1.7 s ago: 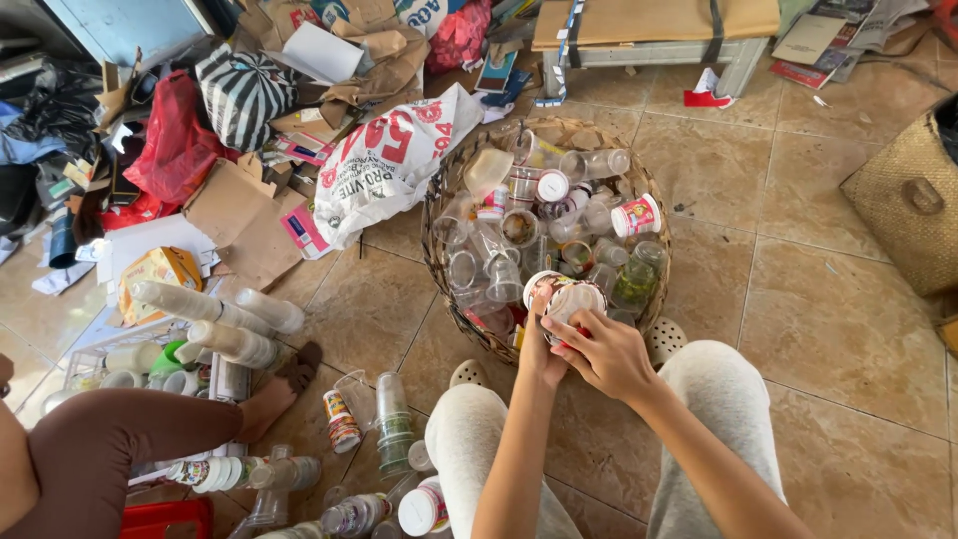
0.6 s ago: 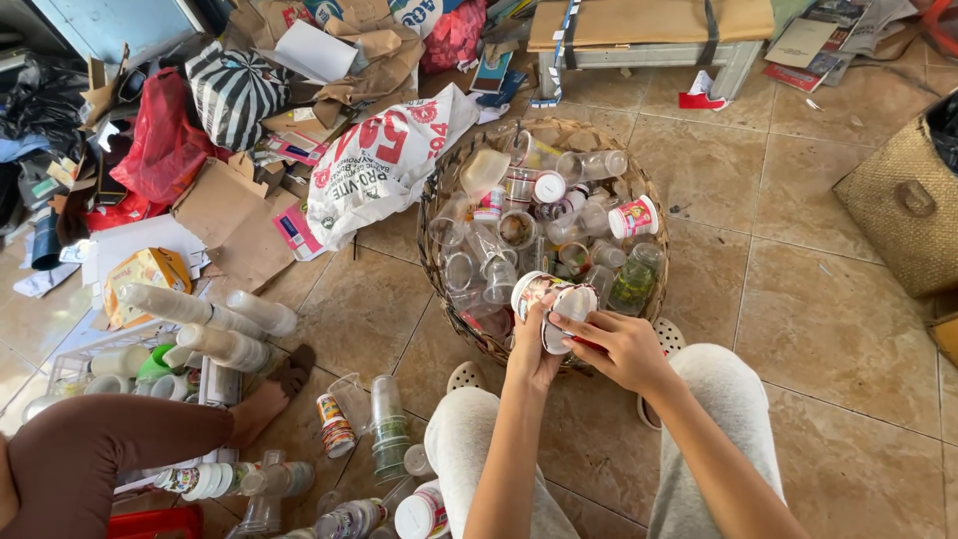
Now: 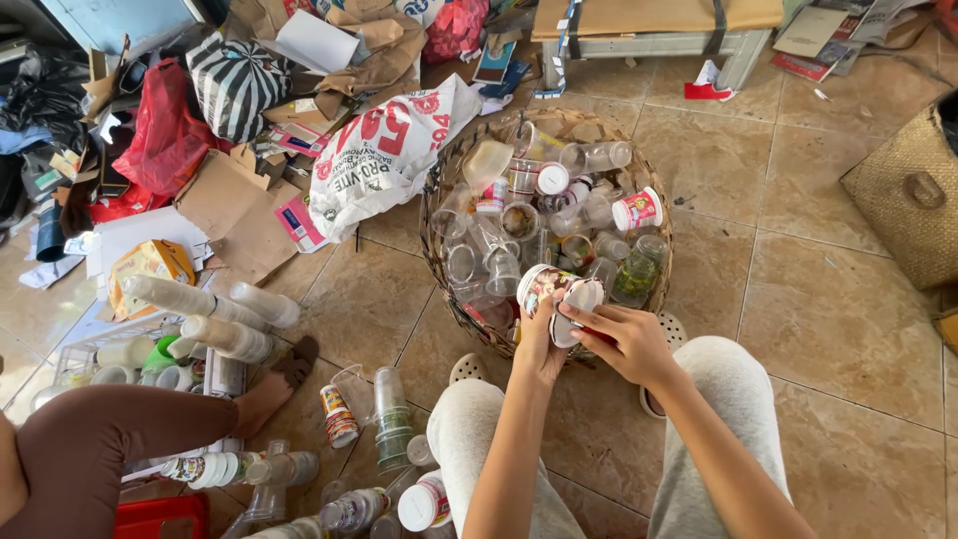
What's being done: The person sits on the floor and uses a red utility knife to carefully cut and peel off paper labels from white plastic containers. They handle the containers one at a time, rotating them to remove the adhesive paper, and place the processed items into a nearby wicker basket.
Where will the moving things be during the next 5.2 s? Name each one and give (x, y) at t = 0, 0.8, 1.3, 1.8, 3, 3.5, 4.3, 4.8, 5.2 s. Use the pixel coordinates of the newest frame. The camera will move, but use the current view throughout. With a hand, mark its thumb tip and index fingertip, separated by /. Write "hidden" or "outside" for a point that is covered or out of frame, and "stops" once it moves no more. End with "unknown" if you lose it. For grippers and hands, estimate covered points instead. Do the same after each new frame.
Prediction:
white printed plastic cup stack: (558, 299) (561, 301) (557, 300) (491, 300) (507, 304) (498, 302) (494, 302) (527, 310) (540, 304)
red utility knife: (590, 331) (592, 322) (620, 300) (651, 315) (565, 349) (574, 364) (559, 341) (592, 321) (583, 328)
round wicker basket of plastic cups: (546, 234) (546, 234) (546, 234) (546, 234) (546, 234) (538, 242) (559, 294) stops
left hand: (555, 289)/(538, 282) (553, 294)/(535, 283) (565, 297)/(518, 282) (483, 291)/(457, 288) (479, 290)/(495, 279) (470, 288)/(489, 282) (464, 285)/(486, 283) (496, 291)/(523, 286) (520, 295)/(530, 289)
right hand: (578, 330)/(562, 308) (577, 321)/(565, 293) (607, 298)/(600, 261) (670, 263)/(644, 304) (560, 357)/(568, 363) (575, 374)/(587, 384) (550, 346)/(559, 349) (581, 318)/(581, 277) (564, 322)/(542, 298)

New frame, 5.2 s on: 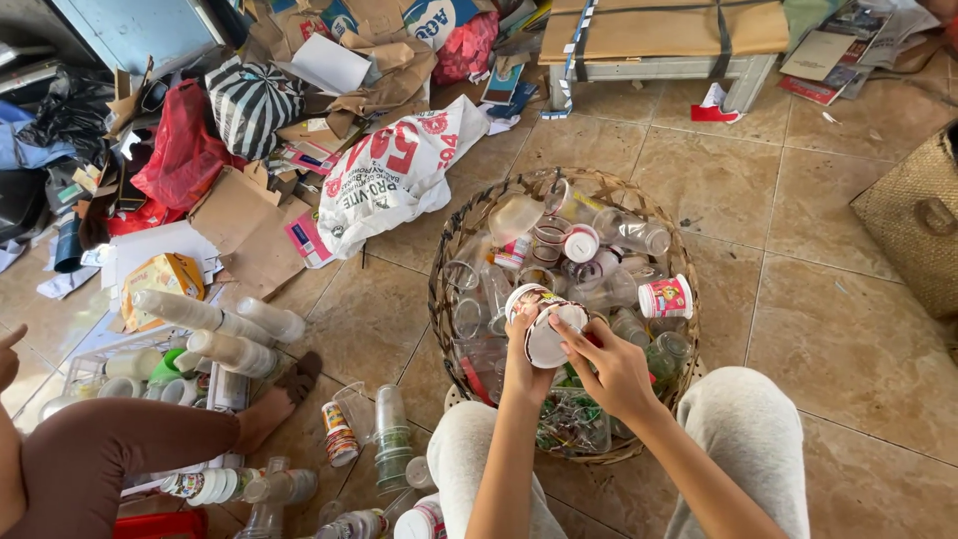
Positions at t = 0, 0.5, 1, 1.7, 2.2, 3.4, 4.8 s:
red utility knife: (587, 347) (589, 348) (605, 328) (600, 334) (597, 338) hidden (592, 339)
left hand: (525, 312)/(535, 307) (537, 328)/(527, 310) (550, 319)/(505, 311) (541, 312)/(505, 317) (525, 309)/(552, 302) (545, 311)/(569, 310) (559, 314)/(559, 306)
right hand: (568, 342)/(546, 317) (564, 340)/(544, 318) (586, 315)/(578, 285) (568, 336)/(555, 310) (576, 325)/(563, 296) (561, 340)/(545, 323) (570, 330)/(559, 311)

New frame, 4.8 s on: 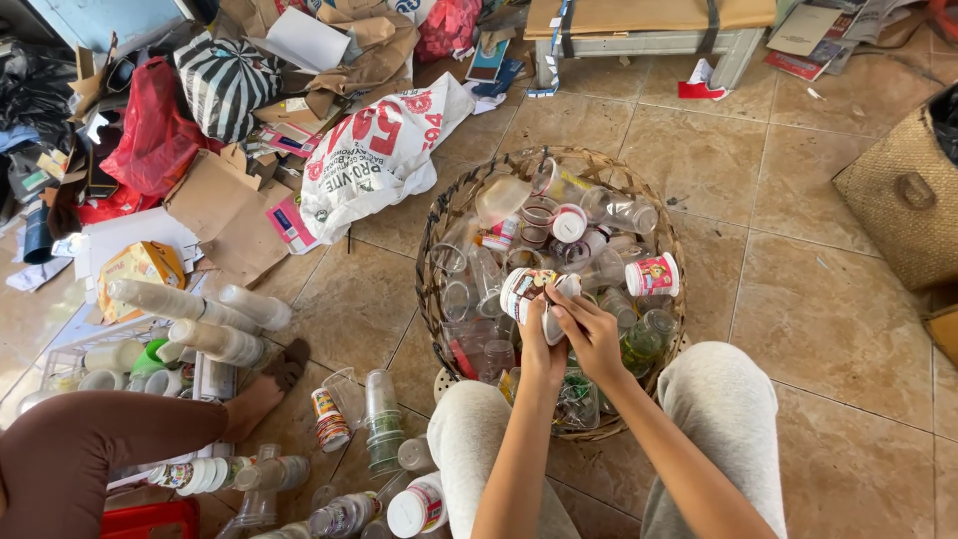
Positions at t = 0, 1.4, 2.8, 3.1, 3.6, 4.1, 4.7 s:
white printed plastic cup stack: (539, 299) (533, 304) (402, 329) (405, 329) (405, 332) (418, 325) (456, 311)
red utility knife: (576, 317) (611, 311) (613, 397) (582, 378) (583, 376) (576, 375) (600, 384)
left hand: (544, 293)/(543, 285) (528, 291)/(525, 284) (382, 320)/(394, 310) (384, 320)/(397, 309) (383, 323)/(397, 312) (397, 313)/(411, 303) (428, 296)/(450, 290)
right hand: (555, 309)/(544, 290) (587, 289)/(575, 267) (560, 357)/(561, 376) (572, 387)/(561, 392) (575, 391)/(567, 390) (568, 390)/(564, 392) (574, 385)/(577, 392)

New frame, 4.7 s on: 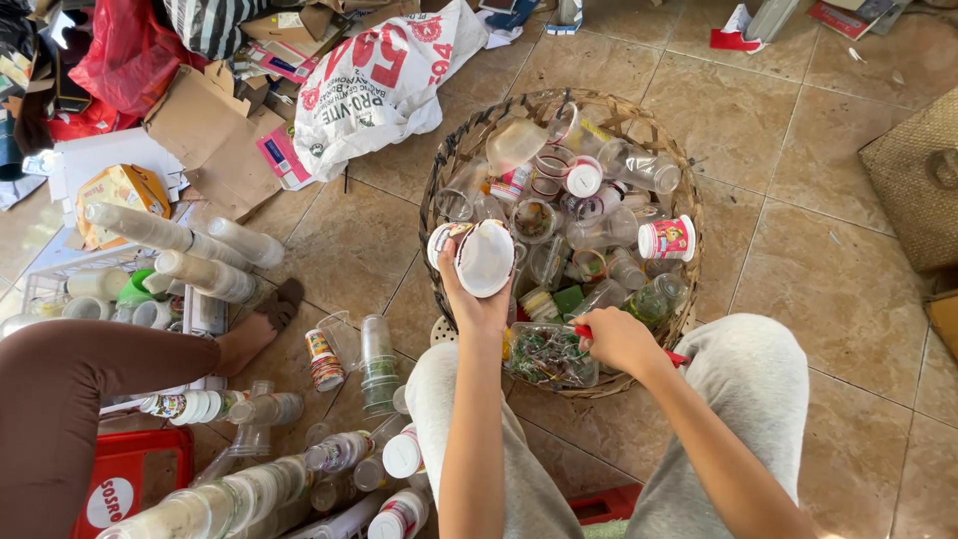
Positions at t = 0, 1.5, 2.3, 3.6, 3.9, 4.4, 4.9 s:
white printed plastic cup stack: (472, 255) (559, 249) (573, 253) (574, 256) stops
red utility knife: (611, 340) (620, 291) (610, 283) (613, 276) (614, 273) (611, 277) (623, 270)
left hand: (444, 237)/(465, 232) (537, 231)/(562, 228) (561, 247)/(587, 249) (565, 237)/(578, 243) (569, 238)/(573, 242) (581, 238)/(590, 237) (583, 239)/(595, 237)
right hand: (583, 339)/(586, 346) (576, 285)/(563, 271) (586, 270)/(580, 273) (588, 264)/(582, 267) (589, 260)/(583, 261) (603, 250)/(597, 246) (599, 248)/(591, 240)

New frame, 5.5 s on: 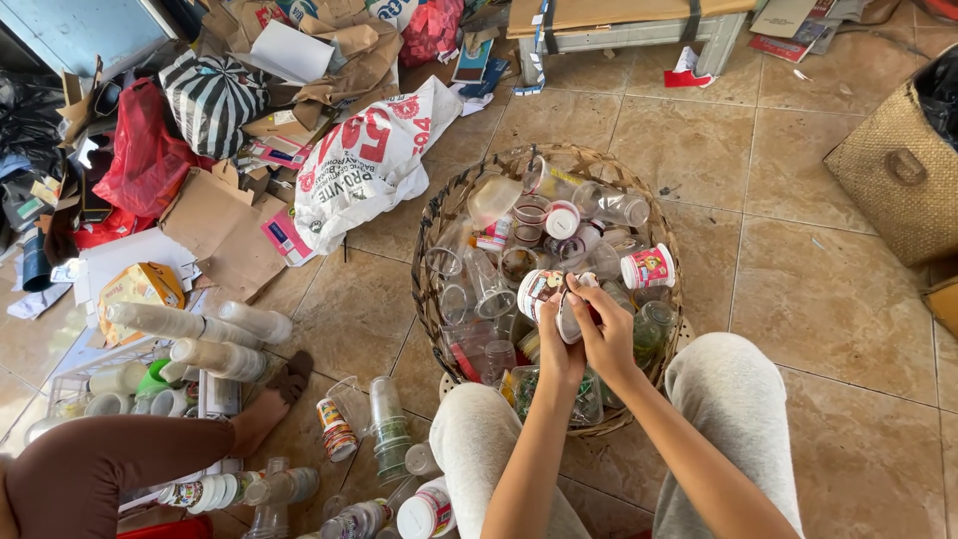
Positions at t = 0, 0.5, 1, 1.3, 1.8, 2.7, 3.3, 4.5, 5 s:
white printed plastic cup stack: (555, 299) (554, 299) (547, 296) (552, 297) (550, 298) (549, 299) (545, 298) (522, 310) (530, 300)
red utility knife: (593, 313) (597, 316) (602, 312) (603, 306) (599, 306) (597, 303) (600, 308) (652, 279) (579, 316)
left hand: (550, 292)/(572, 292) (538, 298)/(571, 287) (547, 291)/(555, 278) (554, 287)/(545, 281) (555, 285)/(539, 283) (547, 291)/(548, 282) (534, 294)/(555, 284) (507, 295)/(521, 293) (497, 284)/(526, 277)
right hand: (570, 295)/(564, 283) (569, 304)/(562, 297) (573, 296)/(561, 285) (576, 292)/(567, 280) (575, 291)/(567, 277) (572, 294)/(566, 270) (567, 299)/(561, 276) (635, 265)/(629, 236) (556, 323)/(550, 299)

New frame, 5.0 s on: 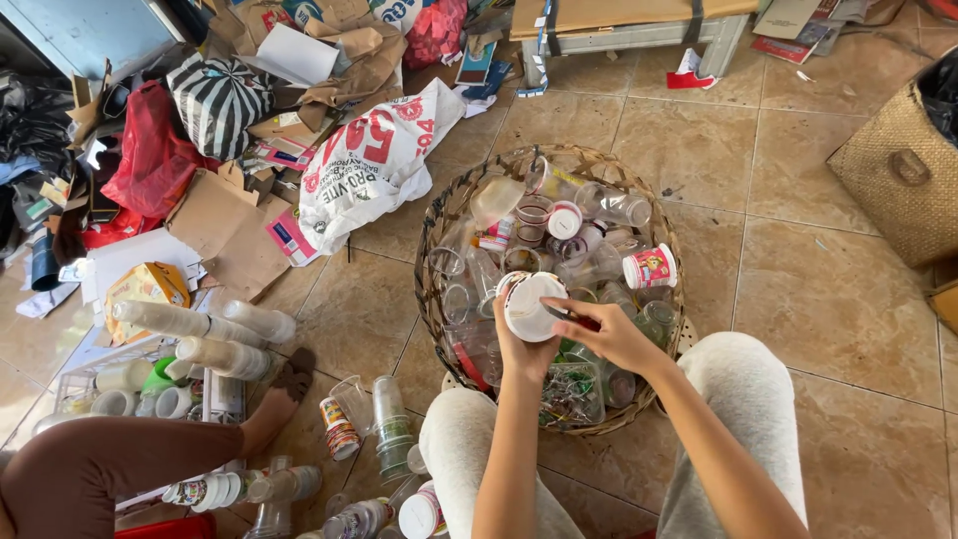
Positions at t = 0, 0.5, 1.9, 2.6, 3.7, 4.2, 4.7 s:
white printed plastic cup stack: (531, 304) (546, 309) (584, 372) (558, 345) (556, 292) (559, 298) (560, 304)
red utility knife: (581, 319) (590, 317) (669, 311) (652, 312) (618, 333) (611, 331) (610, 317)
left hand: (498, 288)/(528, 281) (511, 292)/(547, 285) (610, 393)/(566, 341) (598, 354)/(536, 318) (541, 291)/(575, 286) (545, 295)/(576, 289) (565, 301)/(550, 299)
right hand: (557, 326)/(551, 302) (560, 317)/(573, 313) (635, 275)/(638, 266) (612, 285)/(622, 267) (565, 322)/(550, 315) (564, 323)/(570, 325) (586, 297)/(581, 302)

